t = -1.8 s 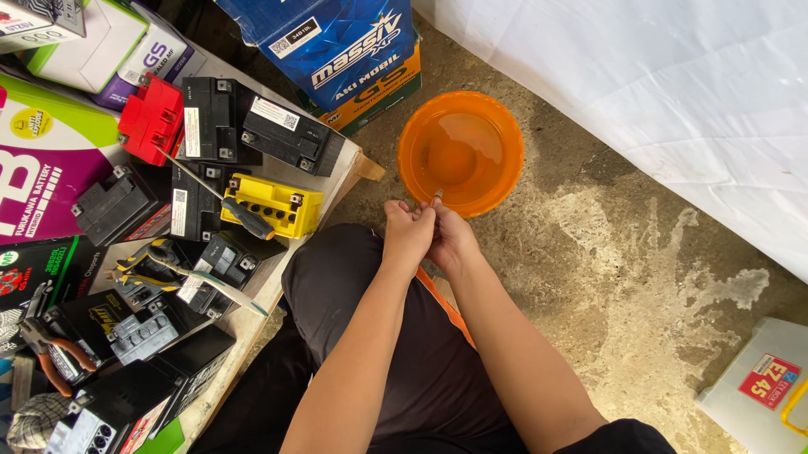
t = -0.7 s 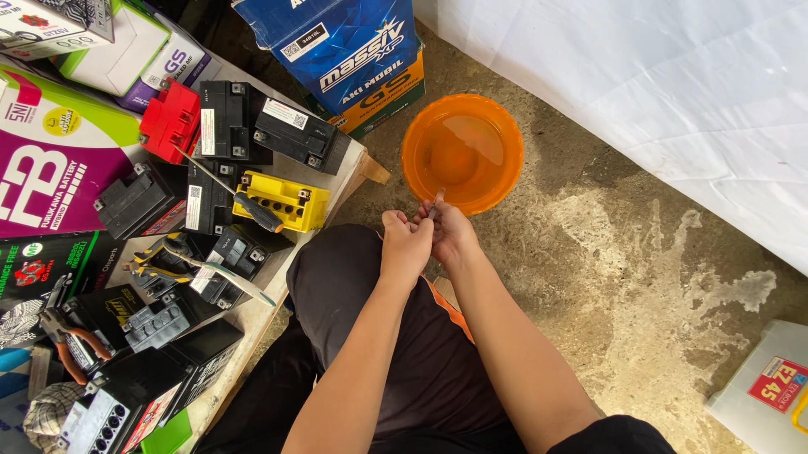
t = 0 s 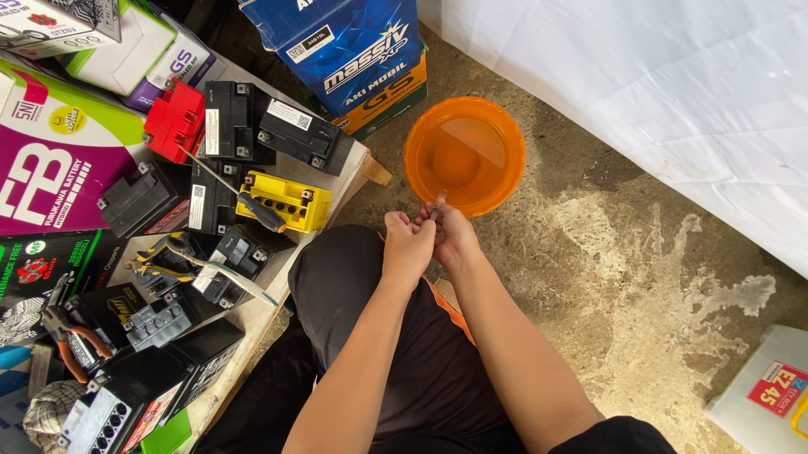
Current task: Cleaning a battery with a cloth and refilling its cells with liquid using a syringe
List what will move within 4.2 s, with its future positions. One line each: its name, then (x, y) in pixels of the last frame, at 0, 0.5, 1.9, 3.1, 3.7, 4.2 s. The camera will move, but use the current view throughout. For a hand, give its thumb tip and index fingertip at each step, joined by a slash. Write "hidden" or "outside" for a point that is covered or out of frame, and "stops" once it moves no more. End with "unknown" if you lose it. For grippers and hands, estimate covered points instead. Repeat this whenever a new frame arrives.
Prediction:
clear plastic syringe: (437, 209) (439, 195) (421, 226) (454, 196) (448, 193) (447, 194)
left hand: (426, 226)/(410, 218) (425, 237)/(418, 223) (409, 286)/(392, 245) (452, 225)/(454, 219) (451, 217)/(453, 209) (440, 218)/(430, 209)
right hand: (443, 196)/(426, 203) (441, 188)/(425, 190) (410, 241)/(405, 223) (461, 185)/(449, 190) (455, 191)/(441, 195) (446, 192)/(430, 195)

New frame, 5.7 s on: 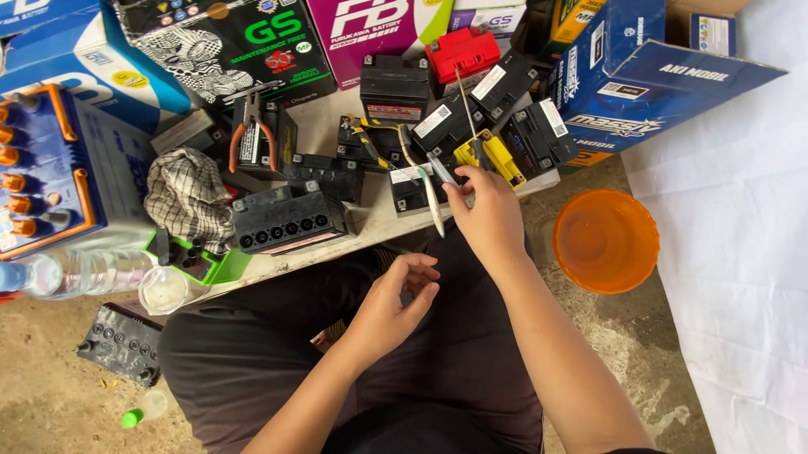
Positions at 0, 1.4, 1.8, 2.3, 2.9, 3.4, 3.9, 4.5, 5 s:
large clear bottle with blue cap: (73, 274) (73, 274) (73, 274) (76, 261) outside (3, 297) (83, 257) (60, 261) (89, 238)
left hand: (435, 286)/(433, 262) (236, 315)/(223, 310) (113, 286)/(40, 301) (138, 260)/(52, 254) (52, 293)/outside (56, 291)/outside (122, 256)/(38, 242) (79, 311)/(6, 298) (90, 394)/(43, 396)
right hand: (445, 188)/(458, 176) (286, 298)/(267, 282) (85, 320)/(60, 294) (27, 283)/(13, 241) outside outside outside outside (65, 387)/(6, 389)

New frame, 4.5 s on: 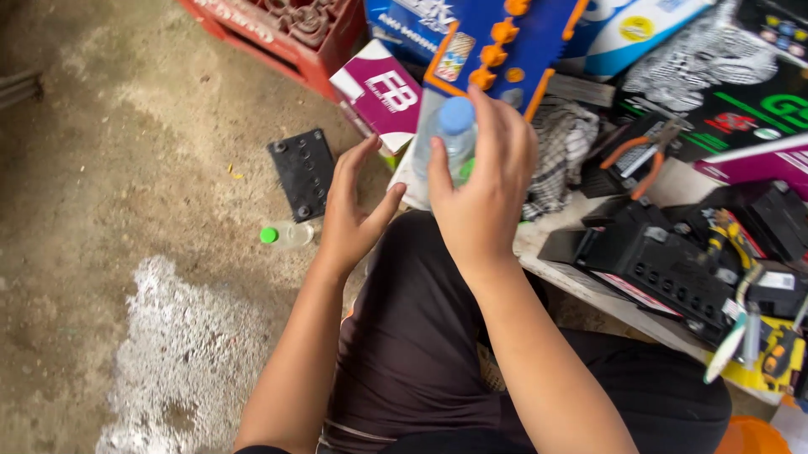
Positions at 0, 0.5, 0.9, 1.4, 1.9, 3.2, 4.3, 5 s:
large clear bottle with blue cap: (447, 143) (480, 141) (480, 141) (480, 141) (480, 141) (480, 141) hidden hidden
small clear bottle with green neck ring: (292, 235) (292, 235) (310, 226) (322, 246) (399, 278) outside outside outside
green bottle cap: (268, 235) (268, 235) (295, 229) (304, 250) (417, 278) outside outside outside
left hand: (406, 187)/(375, 136) (289, 228)/(263, 204) (302, 240)/(291, 222) (315, 260)/(302, 235) (423, 317)/(437, 254) outside outside outside
right hand: (428, 139)/(464, 93) (333, 232)/(315, 208) (333, 250)/(307, 227) (314, 280)/(316, 208) (370, 287)/(392, 243) outside outside outside

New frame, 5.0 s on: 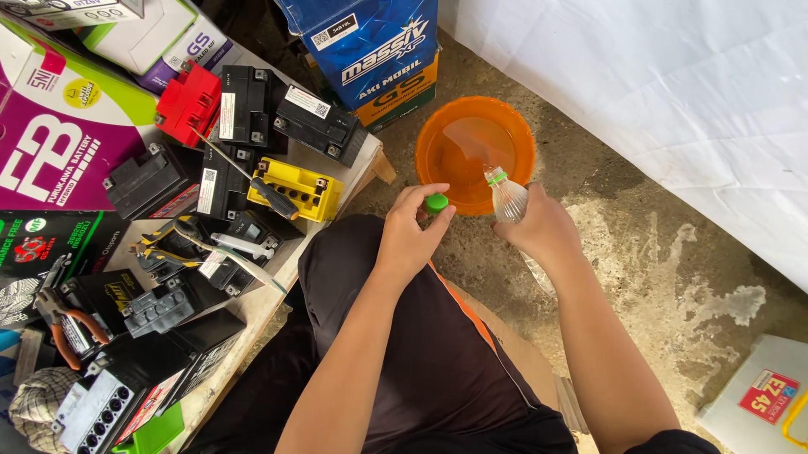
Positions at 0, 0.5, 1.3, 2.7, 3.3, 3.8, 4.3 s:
right hand: (494, 227)/(524, 199) (495, 227)/(523, 198) (491, 228)/(521, 200) (486, 225)/(518, 203) (486, 225)/(518, 204) (485, 224)/(517, 204) (478, 224)/(513, 205)

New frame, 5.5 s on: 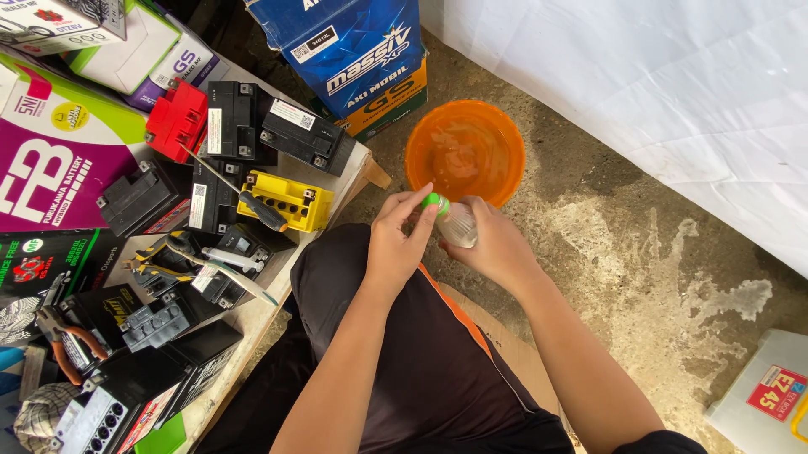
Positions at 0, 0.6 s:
small clear bottle with green neck ring: (460, 227) (463, 244)
green bottle cap: (433, 202) (438, 235)
left hand: (433, 206)/(432, 183) (447, 242)/(446, 209)
right hand: (445, 247)/(462, 204) (449, 267)/(456, 220)

